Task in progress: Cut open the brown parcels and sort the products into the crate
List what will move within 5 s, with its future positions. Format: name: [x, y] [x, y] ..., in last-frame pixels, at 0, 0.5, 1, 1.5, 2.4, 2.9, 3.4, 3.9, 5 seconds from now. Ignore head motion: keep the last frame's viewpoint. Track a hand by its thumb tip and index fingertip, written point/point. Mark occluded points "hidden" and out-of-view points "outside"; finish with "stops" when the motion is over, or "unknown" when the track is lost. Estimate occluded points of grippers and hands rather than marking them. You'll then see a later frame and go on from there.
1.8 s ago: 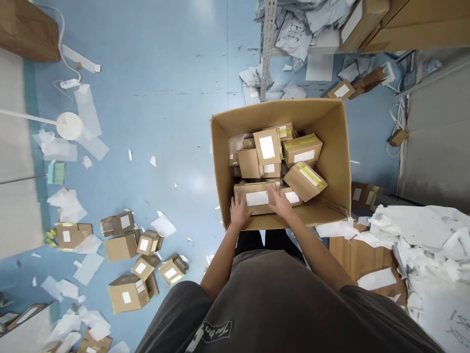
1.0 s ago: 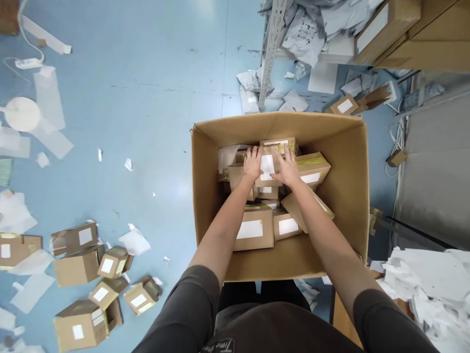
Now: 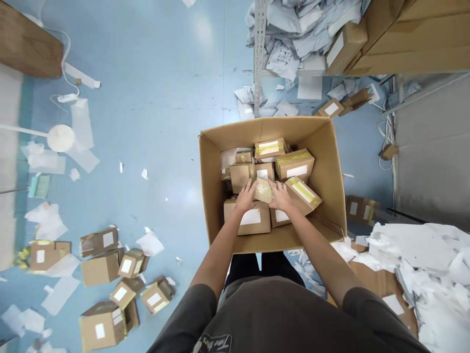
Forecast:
small brown parcel with yellow tape: [264, 191] [267, 202] [265, 216] [320, 262] outside outside outside outside outside
left hand: [256, 203]/[257, 181] [258, 210]/[265, 189] [253, 223]/[266, 202] [297, 259]/[333, 248] outside outside outside outside outside/[417, 342]
right hand: [270, 205]/[268, 181] [274, 216]/[271, 191] [269, 231]/[273, 205] [309, 275]/[340, 256] outside outside outside outside outside

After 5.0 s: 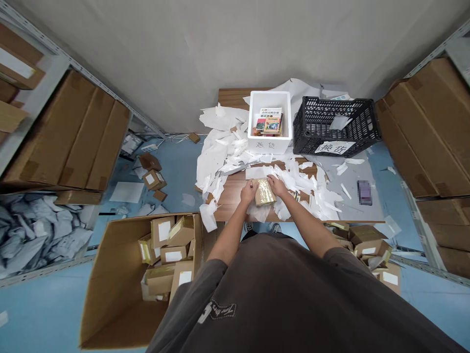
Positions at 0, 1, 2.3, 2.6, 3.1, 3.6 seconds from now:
left hand: [258, 182]/[254, 179] [259, 200]/[255, 188] [261, 195]/[255, 179] [254, 186]/[251, 177] [256, 197]/[245, 183] [258, 205]/[253, 182]

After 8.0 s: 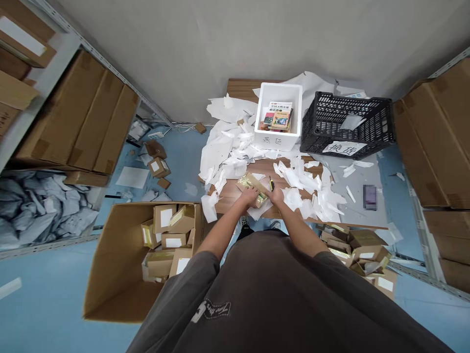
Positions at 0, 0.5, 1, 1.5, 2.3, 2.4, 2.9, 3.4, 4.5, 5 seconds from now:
yellow and black utility knife: [272, 185] [273, 198] [273, 207] [277, 208] [293, 206] [288, 207] [276, 182] [277, 194] [274, 189] [271, 195]
left hand: [257, 206]/[261, 196] [260, 209]/[264, 194] [261, 210]/[264, 195] [257, 198]/[259, 182] [258, 196]/[258, 187] [258, 196]/[258, 186] [249, 199]/[245, 191] [250, 207]/[262, 202] [258, 205]/[260, 193] [259, 205]/[261, 192]
right hand: [265, 191]/[273, 184] [274, 197]/[272, 197] [273, 207]/[272, 210] [280, 205]/[277, 208] [291, 209]/[293, 204] [285, 210]/[288, 205] [265, 185]/[276, 180] [266, 197]/[276, 191] [272, 190]/[270, 191] [272, 198]/[272, 197]

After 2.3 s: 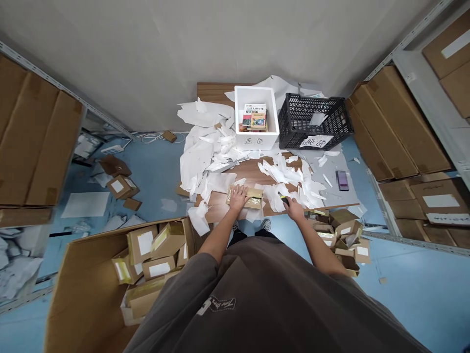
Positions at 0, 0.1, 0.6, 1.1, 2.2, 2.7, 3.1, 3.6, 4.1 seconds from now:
yellow and black utility knife: [284, 200] [280, 201] [264, 180] [268, 191] [264, 187] [263, 193] stops
left hand: [250, 197]/[248, 188] [251, 197]/[248, 187] [242, 202]/[236, 194] [245, 209]/[255, 202] [251, 206]/[251, 194] [252, 206]/[252, 192] [253, 206]/[252, 193] [248, 206]/[252, 194] [246, 206]/[252, 195]
right hand: [283, 203]/[284, 198] [278, 205]/[279, 200] [255, 185]/[264, 178] [258, 196]/[266, 189] [263, 189]/[261, 190] [264, 196]/[263, 195] [263, 199]/[267, 199] [266, 207]/[266, 203] [270, 206]/[267, 204]

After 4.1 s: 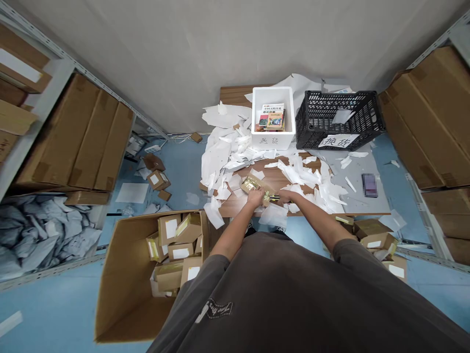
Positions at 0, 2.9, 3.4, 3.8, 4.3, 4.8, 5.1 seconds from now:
yellow and black utility knife: [274, 196] [274, 196] [271, 199] [271, 202] [274, 198] [304, 209] [280, 186]
left hand: [258, 204]/[263, 193] [258, 196]/[255, 192] [252, 195]/[250, 193] [253, 193]/[249, 191] [258, 195]/[257, 181] [258, 202]/[256, 179] [260, 204]/[255, 179]
right hand: [281, 205]/[278, 204] [265, 194]/[264, 190] [269, 193]/[267, 191] [268, 198]/[264, 193] [272, 202]/[269, 197] [297, 206]/[294, 205] [277, 186]/[277, 186]

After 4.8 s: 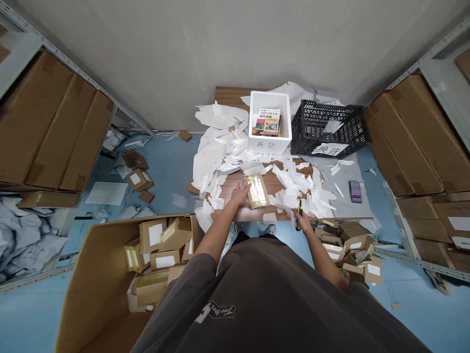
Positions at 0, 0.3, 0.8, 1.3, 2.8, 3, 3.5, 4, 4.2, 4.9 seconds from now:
yellow and black utility knife: [299, 214] [276, 191] [265, 187] [258, 185] [275, 193] [273, 203] [272, 208] [279, 208] [274, 207] [269, 190]
left hand: [254, 207]/[252, 184] [256, 209]/[251, 183] [256, 209]/[253, 184] [257, 209]/[251, 183] [257, 209]/[262, 199] [258, 210]/[262, 198] [259, 210]/[262, 197] [260, 201]/[260, 185] [261, 198]/[260, 187] [260, 197]/[256, 185]
right hand: [292, 211]/[290, 210] [273, 191]/[274, 191] [260, 185]/[262, 184] [249, 192]/[254, 188] [272, 196]/[275, 194] [274, 203]/[273, 205] [269, 208]/[272, 213] [278, 209]/[276, 209] [273, 209]/[273, 205] unknown

